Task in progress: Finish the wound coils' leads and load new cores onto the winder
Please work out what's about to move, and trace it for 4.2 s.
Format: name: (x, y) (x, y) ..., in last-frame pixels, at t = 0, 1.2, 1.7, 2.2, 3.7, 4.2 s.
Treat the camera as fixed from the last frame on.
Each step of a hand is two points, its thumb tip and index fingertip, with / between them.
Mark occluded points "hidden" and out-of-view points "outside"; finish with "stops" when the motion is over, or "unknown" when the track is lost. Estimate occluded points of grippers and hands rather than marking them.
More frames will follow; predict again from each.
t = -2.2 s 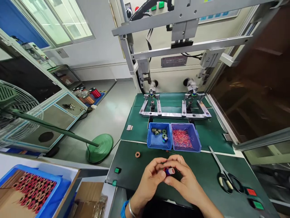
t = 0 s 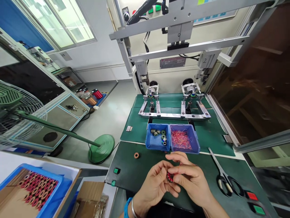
red wire-wound stator coil: (170, 177) (177, 182) (184, 180) (185, 174) (186, 178) (190, 187)
left hand: (165, 166)/(172, 170) (182, 184)/(182, 193) (185, 175)/(187, 181) (182, 172)/(183, 169) (184, 177)/(184, 172) (189, 192)/(189, 180)
right hand: (173, 175)/(168, 172) (179, 173)/(177, 179) (194, 168)/(191, 165) (192, 179)/(191, 173) (190, 183)/(191, 180) (193, 181)/(189, 186)

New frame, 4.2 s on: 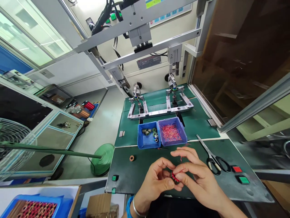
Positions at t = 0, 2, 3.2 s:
red wire-wound stator coil: (175, 177) (163, 142) (170, 140)
black-handled scissors: (212, 157) (217, 154) (186, 141)
left hand: (173, 182)/(175, 170) (163, 136)/(167, 140) (176, 136)/(172, 139)
right hand: (177, 171)/(174, 176) (217, 162)/(210, 151) (186, 145)/(183, 144)

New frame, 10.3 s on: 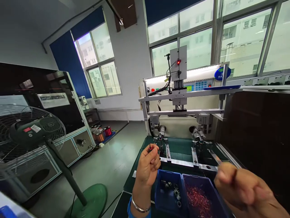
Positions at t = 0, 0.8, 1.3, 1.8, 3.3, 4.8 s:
thin metal pick with red wrapping: (154, 148) (171, 157) (180, 163) (178, 159) (181, 162) (179, 160)
left hand: (159, 147)/(157, 150) (171, 153)/(174, 158) (182, 160)/(183, 162) (183, 157)/(182, 159) (185, 163)/(183, 161) (185, 160)/(185, 156)
right hand: (246, 182)/(232, 200) (206, 166)/(199, 168) (193, 171)/(189, 182) (198, 170)/(195, 182) (192, 164)/(190, 172) (193, 164)/(193, 173)

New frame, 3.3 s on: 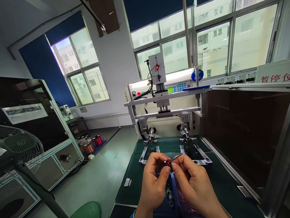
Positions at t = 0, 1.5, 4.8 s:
thin metal pick with red wrapping: (169, 162) (167, 161) (113, 154)
left hand: (168, 164)/(167, 162) (167, 160)/(169, 156) (127, 151)/(123, 157)

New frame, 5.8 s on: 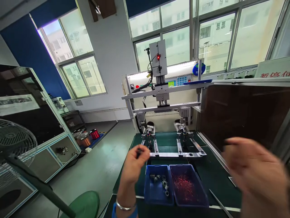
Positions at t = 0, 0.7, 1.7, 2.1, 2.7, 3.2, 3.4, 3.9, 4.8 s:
thin metal pick with red wrapping: (139, 151) (165, 156) (168, 155) (169, 156) (170, 156) (167, 154) stops
left hand: (149, 150)/(144, 152) (165, 154)/(165, 156) (164, 155)/(165, 155) (165, 156)/(166, 155) (168, 155)/(166, 152) (167, 156)/(167, 153) (167, 157)/(166, 153) (164, 154)/(166, 152) (169, 158)/(164, 153)

